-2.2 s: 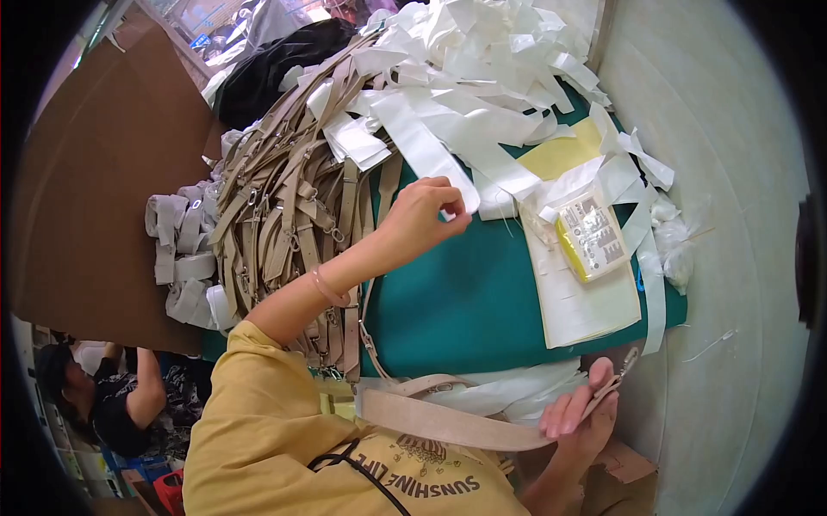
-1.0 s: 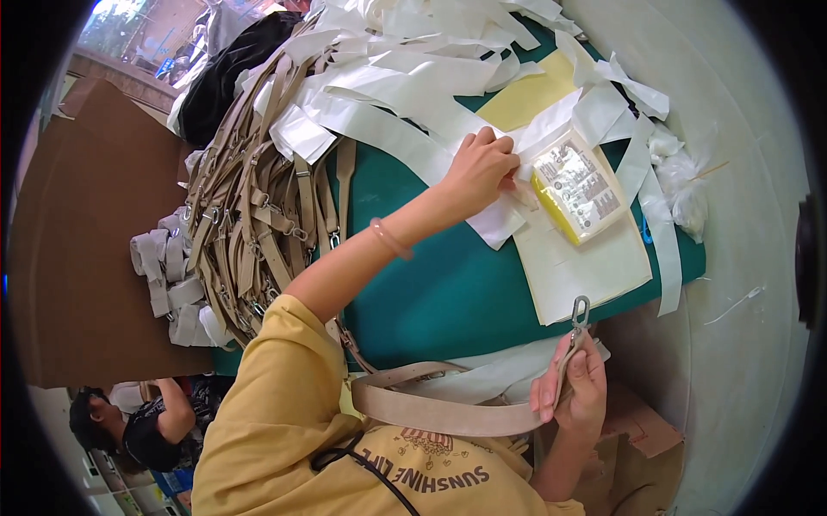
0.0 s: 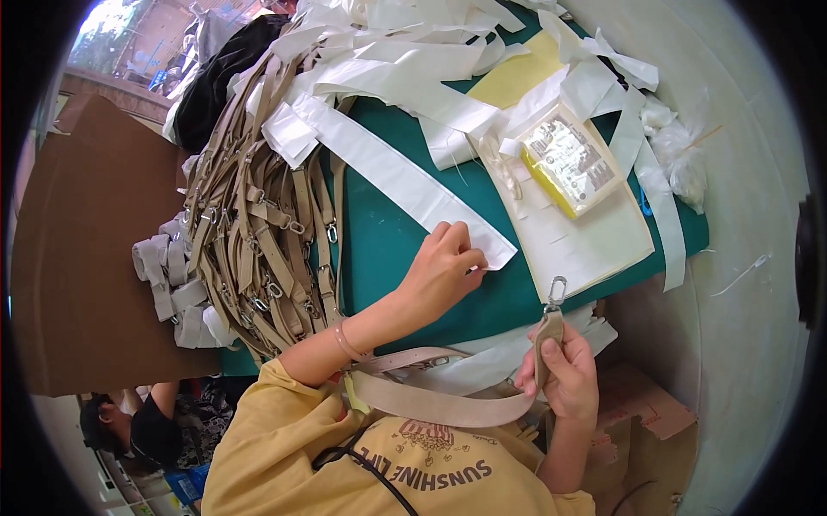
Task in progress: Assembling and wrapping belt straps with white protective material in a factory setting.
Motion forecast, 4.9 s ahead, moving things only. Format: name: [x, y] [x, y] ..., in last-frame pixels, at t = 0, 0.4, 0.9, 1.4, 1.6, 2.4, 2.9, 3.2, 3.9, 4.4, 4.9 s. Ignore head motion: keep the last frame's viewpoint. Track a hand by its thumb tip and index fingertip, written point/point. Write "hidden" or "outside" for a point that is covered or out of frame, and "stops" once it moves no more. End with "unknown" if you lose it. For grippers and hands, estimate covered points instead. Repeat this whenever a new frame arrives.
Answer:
beige strap with metal clasps: [426, 405] [425, 402] [414, 398] [411, 394] [411, 395] [410, 390] [409, 388] [415, 387] [431, 367] [320, 506] outside
long white protective sleeve: [385, 172] [387, 172] [385, 179] [385, 177] [387, 178] [390, 181] [391, 182] [390, 180] [373, 149] [227, 368] [292, 472]
left hand: [476, 271]/[482, 261] [476, 262]/[481, 252] [471, 273]/[463, 267] [469, 276]/[456, 269] [471, 277]/[457, 269] [469, 280]/[477, 257] [467, 283]/[478, 257] [459, 287]/[479, 256] [456, 248]/[474, 222] [275, 503]/[272, 487] [224, 485]/[223, 464]
right hand: [548, 339]/[533, 334] [528, 331]/[518, 330] [500, 299]/[489, 322] [507, 299]/[494, 328] [505, 293]/[492, 323] [502, 297]/[490, 324] [502, 298]/[494, 325] [490, 288]/[500, 285] [489, 243]/[496, 227] [344, 510]/[272, 468] outside/[128, 511]

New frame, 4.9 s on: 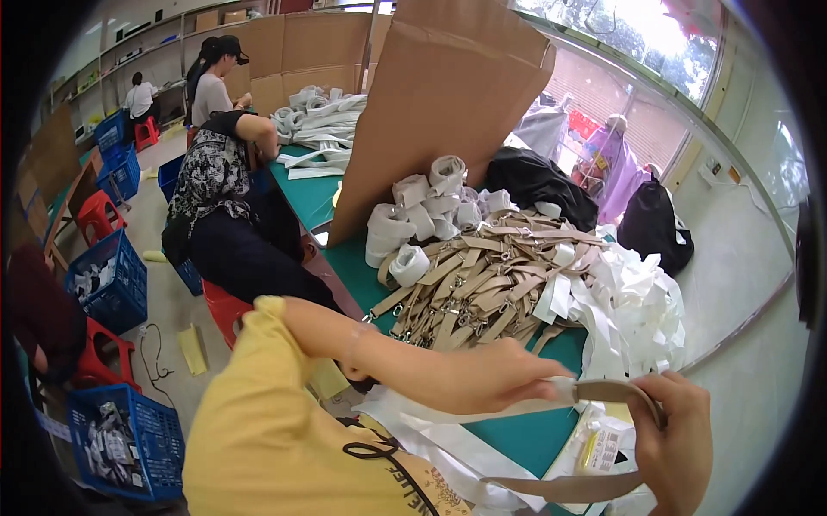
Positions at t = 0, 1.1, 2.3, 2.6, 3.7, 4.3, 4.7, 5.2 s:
beige strap with metal clasps: [607, 486] [538, 436] [556, 475] [510, 420] [552, 396] [560, 369] [591, 381] [589, 446]
long white protective sleeve: [433, 413] [456, 377] [442, 380] [421, 407] [317, 297] [463, 410] [492, 402] [491, 399]
left hand: [547, 401]/[543, 392] [520, 411]/[533, 393] [454, 440]/[497, 422] [483, 425]/[527, 394] [227, 308]/[270, 298] [483, 416]/[477, 428] [510, 403]/[501, 419] [497, 411]/[511, 410]
right hand: [637, 413]/[639, 383] [541, 440]/[541, 443] [476, 456]/[480, 438] [504, 417]/[507, 406] [630, 388]/[615, 369] [444, 476]/[462, 461] [438, 480]/[450, 472] [556, 479]/[597, 475]

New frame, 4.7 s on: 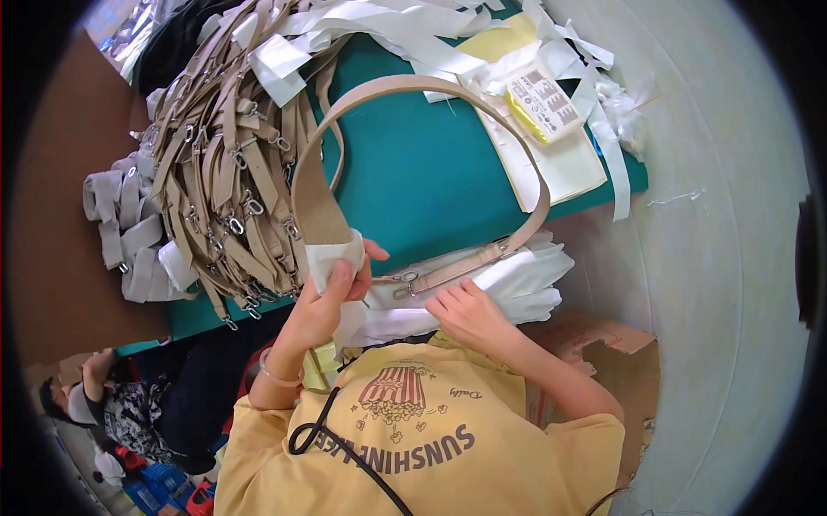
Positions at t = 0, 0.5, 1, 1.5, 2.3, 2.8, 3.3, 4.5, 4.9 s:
beige strap with metal clasps: [401, 83] [518, 139] [560, 27] outside [551, 151] [496, 174] [447, 242] [443, 238] [423, 284]
long white protective sleeve: [336, 277] [339, 264] [327, 245] [401, 313] [364, 268] [371, 290] [373, 290] [306, 286] [263, 345]
left hand: [345, 258]/[380, 257] [359, 264]/[372, 237] [351, 252]/[345, 192] [422, 350]/[451, 259] [356, 315]/[412, 200] [416, 307]/[440, 214] [424, 310]/[405, 220] [312, 302]/[284, 235] [415, 346]/[378, 228]
right hand: [447, 319]/[442, 305] [533, 194]/[574, 145] [730, 81]/[686, 23] unknown

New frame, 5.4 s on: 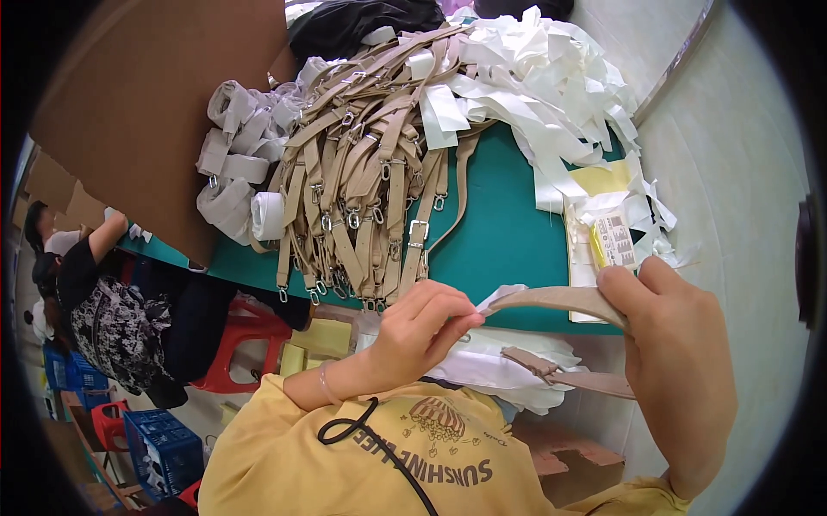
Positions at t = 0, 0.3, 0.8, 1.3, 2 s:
beige strap with metal clasps: [581, 301] [576, 315] [532, 318] [609, 339] [595, 341]
long white protective sleeve: [491, 303] [503, 326] [493, 286] [497, 314] [457, 358]
left hand: [474, 322]/[465, 310] [485, 335]/[489, 328] [467, 309]/[470, 307] [475, 322]/[470, 319] [488, 370]/[513, 323]
right hand: [633, 313]/[614, 292] [618, 341]/[610, 329] [510, 347]/[550, 287] [641, 401]/[653, 384] [690, 368]/[670, 319]

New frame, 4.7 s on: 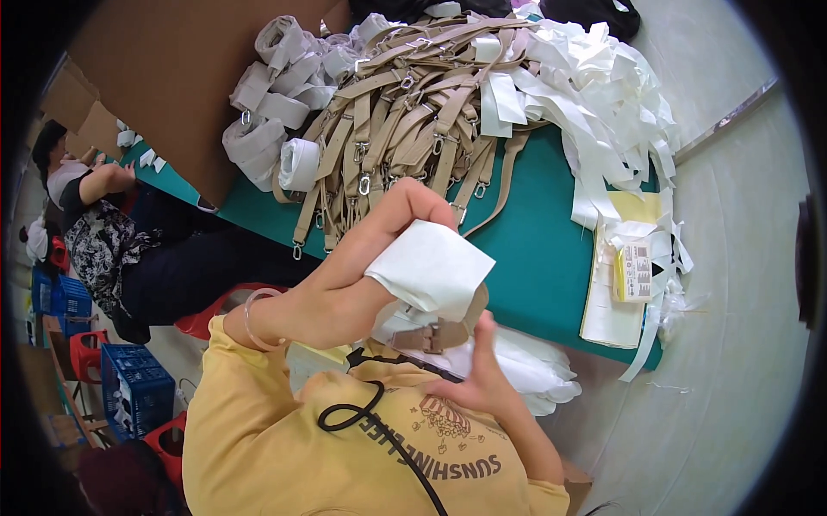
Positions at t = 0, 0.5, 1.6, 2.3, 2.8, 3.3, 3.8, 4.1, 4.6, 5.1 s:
beige strap with metal clasps: [450, 333] [596, 391] [534, 329] [518, 336] [542, 319] [525, 330] hidden hidden hidden hidden
long white protective sleeve: [426, 273] [463, 314] [478, 317] [492, 338] [476, 329] [493, 331] [581, 409] [504, 372] [474, 354] [474, 354]
beige strap with metal clasps: [516, 143] [516, 143] [516, 143] [516, 143] [516, 143] [516, 143] [516, 143] [516, 143] [516, 143] [540, 380]
left hand: [427, 271]/[448, 229] [457, 360]/[483, 272] [483, 338]/[476, 280] [498, 376]/[517, 319] [488, 352]/[503, 306] [516, 371]/[532, 311] [578, 417]/[621, 376] [581, 326]/[593, 313] [509, 133]/[503, 133] [510, 405]/[513, 405]
right hand: [427, 369]/[459, 307] [666, 422]/[692, 387] [580, 362]/[550, 332] [563, 354]/[546, 336] [569, 332]/[558, 317] [528, 340]/[531, 306] [644, 431]/[647, 425] [596, 390]/[619, 382] [492, 221]/[490, 207] [571, 263]/[579, 260]

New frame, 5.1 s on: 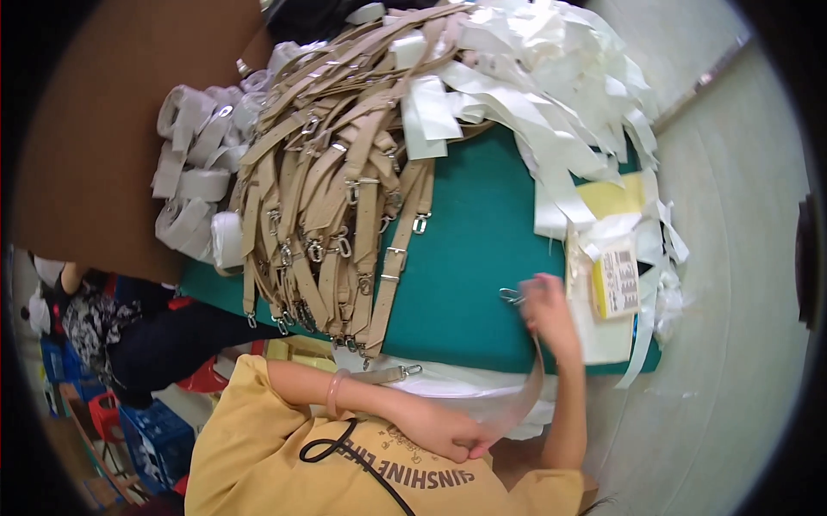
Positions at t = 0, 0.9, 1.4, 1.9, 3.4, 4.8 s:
beige strap with metal clasps: [510, 415] [529, 415] [505, 386] [488, 435] [474, 407] [612, 462]
long white protective sleeve: hidden [523, 130] [518, 138] [491, 218] [491, 204] [516, 221]
left hand: [468, 457]/[474, 455] [560, 205]/[565, 203] [553, 226]/[547, 217] [508, 335]/[513, 325] [507, 322]/[544, 308] [576, 348]/[612, 322]
right hand: [529, 285]/[541, 275] [542, 409]/[518, 417] [507, 385]/[498, 385] [513, 414]/[502, 402] [545, 324]/[519, 337] [648, 372]/[640, 368]

